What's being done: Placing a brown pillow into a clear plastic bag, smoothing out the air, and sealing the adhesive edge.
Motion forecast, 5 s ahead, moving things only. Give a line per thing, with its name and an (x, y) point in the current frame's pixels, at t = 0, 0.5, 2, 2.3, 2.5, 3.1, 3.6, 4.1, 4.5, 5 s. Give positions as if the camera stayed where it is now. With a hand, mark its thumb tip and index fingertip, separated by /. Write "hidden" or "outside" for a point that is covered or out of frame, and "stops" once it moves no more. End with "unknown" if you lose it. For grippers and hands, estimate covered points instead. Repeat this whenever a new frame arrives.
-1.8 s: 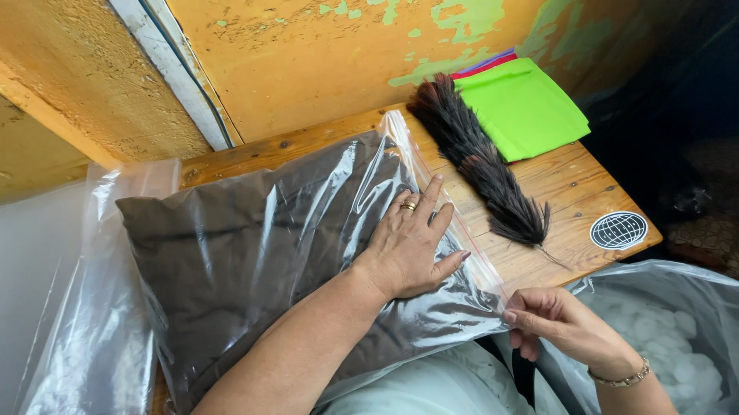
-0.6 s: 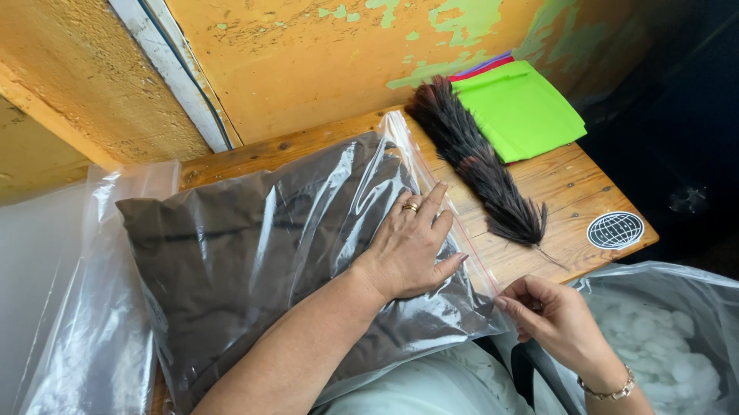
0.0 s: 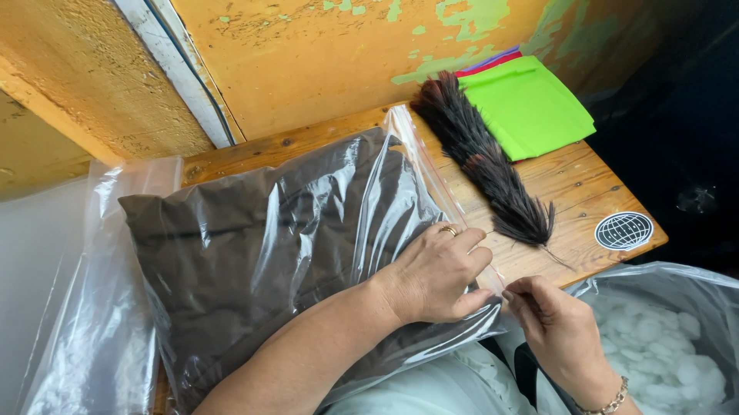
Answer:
brown pillow in clear plastic bag: (298, 261) (304, 262) (291, 243) (305, 247) (298, 245) stops
left hand: (491, 294)/(476, 267) (479, 294)/(468, 272) (467, 210)/(458, 209) (476, 297)/(481, 247) (474, 302)/(483, 247) (472, 306)/(482, 239) (478, 305)/(484, 237) (478, 307)/(471, 247) (477, 310)/(463, 270) (477, 306)/(461, 267)
right hand: (513, 298)/(514, 293) (492, 308)/(489, 308) (488, 270)/(482, 268) (485, 279)/(481, 272) (479, 284)/(478, 279) (473, 284)/(487, 293) (484, 276)/(496, 292) (472, 283)/(479, 292) (482, 279)/(492, 294) (475, 282)/(483, 290)

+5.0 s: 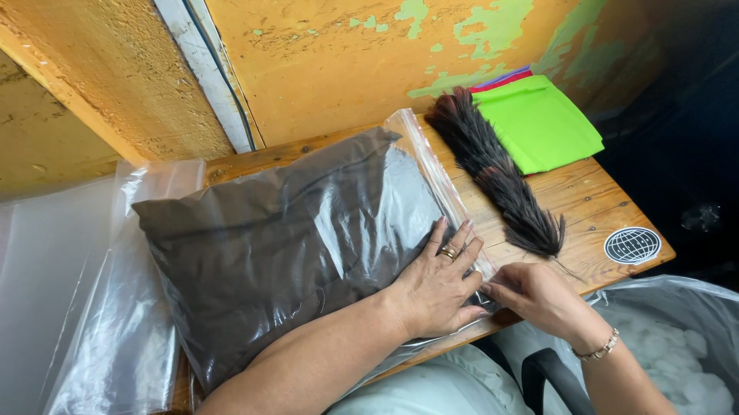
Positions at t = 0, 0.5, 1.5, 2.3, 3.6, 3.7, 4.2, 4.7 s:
left hand: (489, 314)/(473, 276) (489, 315)/(480, 273) (489, 317)/(482, 273) (490, 319)/(489, 272) (493, 322)/(480, 281) (493, 322)/(480, 278) (493, 325)/(484, 276) (493, 327)/(491, 274)
right hand: (486, 291)/(494, 299) (503, 286)/(500, 264) (491, 271)/(499, 281) (497, 274)/(501, 290) (480, 245)/(474, 249) (483, 249)/(480, 262) (486, 261)/(493, 281) (494, 276)/(502, 293)

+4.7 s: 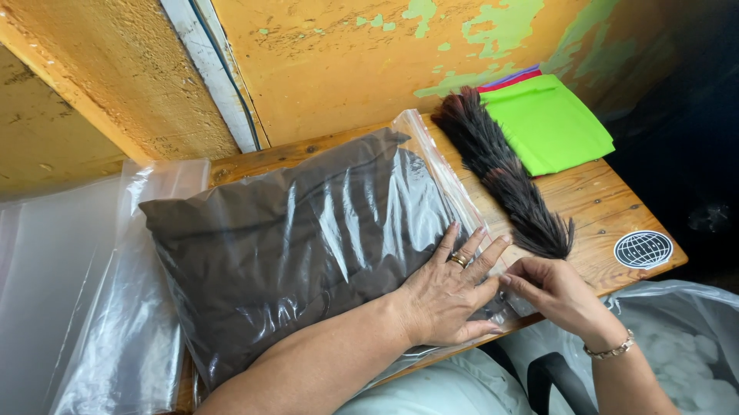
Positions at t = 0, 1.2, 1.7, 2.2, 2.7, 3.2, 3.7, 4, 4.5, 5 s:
brown pillow in clear plastic bag: (326, 254) (328, 257) (349, 284) (365, 290) (342, 276) (343, 272) (350, 271) (351, 271) (357, 276) (354, 271)
left hand: (502, 330)/(499, 277) (504, 331)/(491, 280) (432, 255)/(421, 231) (393, 179)/(375, 147) (371, 189)/(362, 157) (369, 173)/(357, 147) (368, 179)/(354, 154) (365, 174)/(347, 144) (418, 148)/(413, 139) (469, 185)/(447, 204)
right hand: (502, 278)/(510, 296) (515, 301)/(523, 311) (542, 321)/(547, 327) (432, 230)/(441, 176) (378, 182)/(394, 155) (392, 154)/(404, 134) (465, 192)/(467, 191) (464, 211)/(467, 220) (457, 210)/(459, 209) (453, 208)/(460, 210)

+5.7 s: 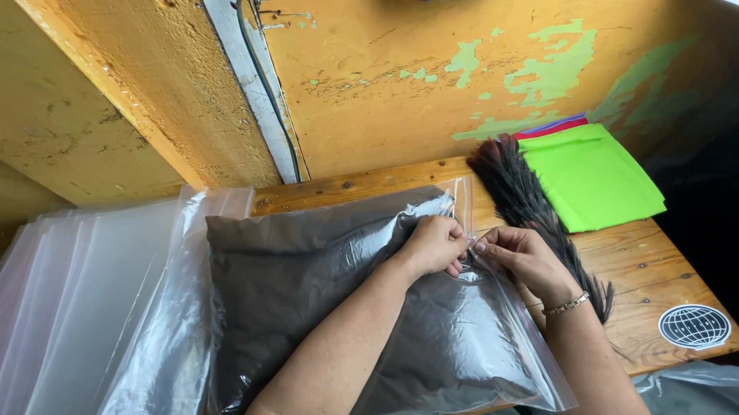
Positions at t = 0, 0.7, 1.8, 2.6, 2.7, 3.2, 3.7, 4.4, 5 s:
left hand: (464, 245)/(468, 252) (467, 237)/(468, 251) (466, 237)/(468, 253) (470, 236)/(471, 250) (465, 232)/(470, 247) (471, 238)/(469, 251) (468, 231)/(466, 242) (472, 229)/(469, 207) (465, 234)/(461, 210)
right hand: (471, 249)/(475, 254) (467, 248)/(471, 248) (475, 235)/(470, 243) (479, 235)/(474, 242) (474, 235)/(469, 240) (471, 246)/(470, 243) (489, 240)/(486, 236) (499, 243)/(491, 252) (482, 268)/(485, 276)

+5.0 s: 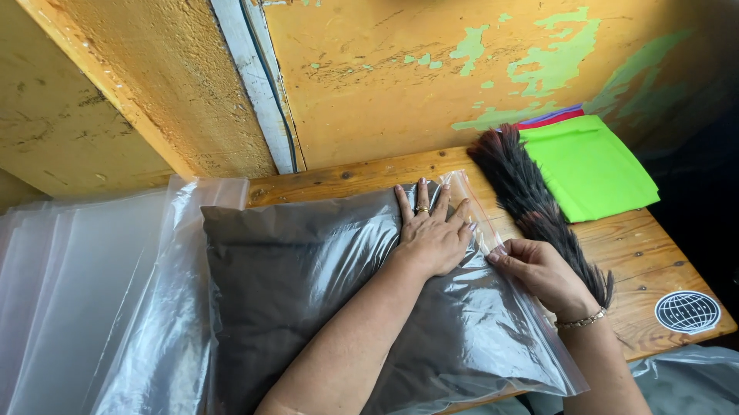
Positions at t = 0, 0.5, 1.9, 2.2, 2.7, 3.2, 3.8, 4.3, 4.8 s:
right hand: (486, 259)/(489, 266) (513, 292)/(507, 266) (439, 359)/(453, 293) (483, 326)/(463, 292) (513, 240)/(511, 236) (483, 226)/(485, 236) (484, 229)/(487, 238) (488, 214)/(490, 231) (479, 207)/(478, 221)

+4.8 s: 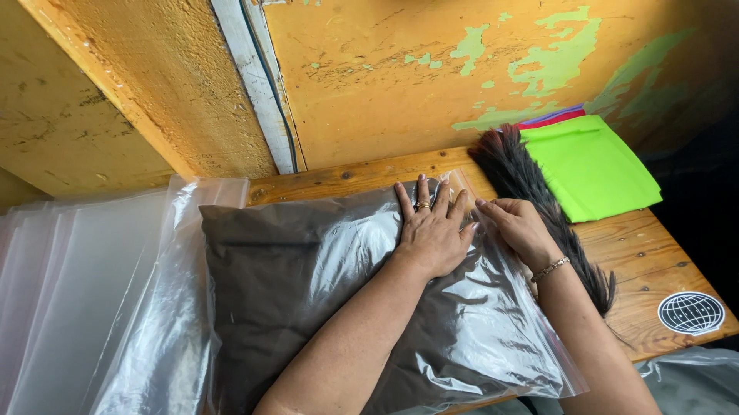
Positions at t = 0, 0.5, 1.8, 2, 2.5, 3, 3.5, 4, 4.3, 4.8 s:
right hand: (479, 207)/(477, 221) (476, 212)/(473, 220) (467, 199)/(468, 205) (469, 197)/(469, 200) (479, 217)/(479, 225) (474, 211)/(475, 219) (481, 223)/(481, 231) (481, 227)/(484, 235) (488, 240)/(493, 250) (490, 244)/(520, 260)

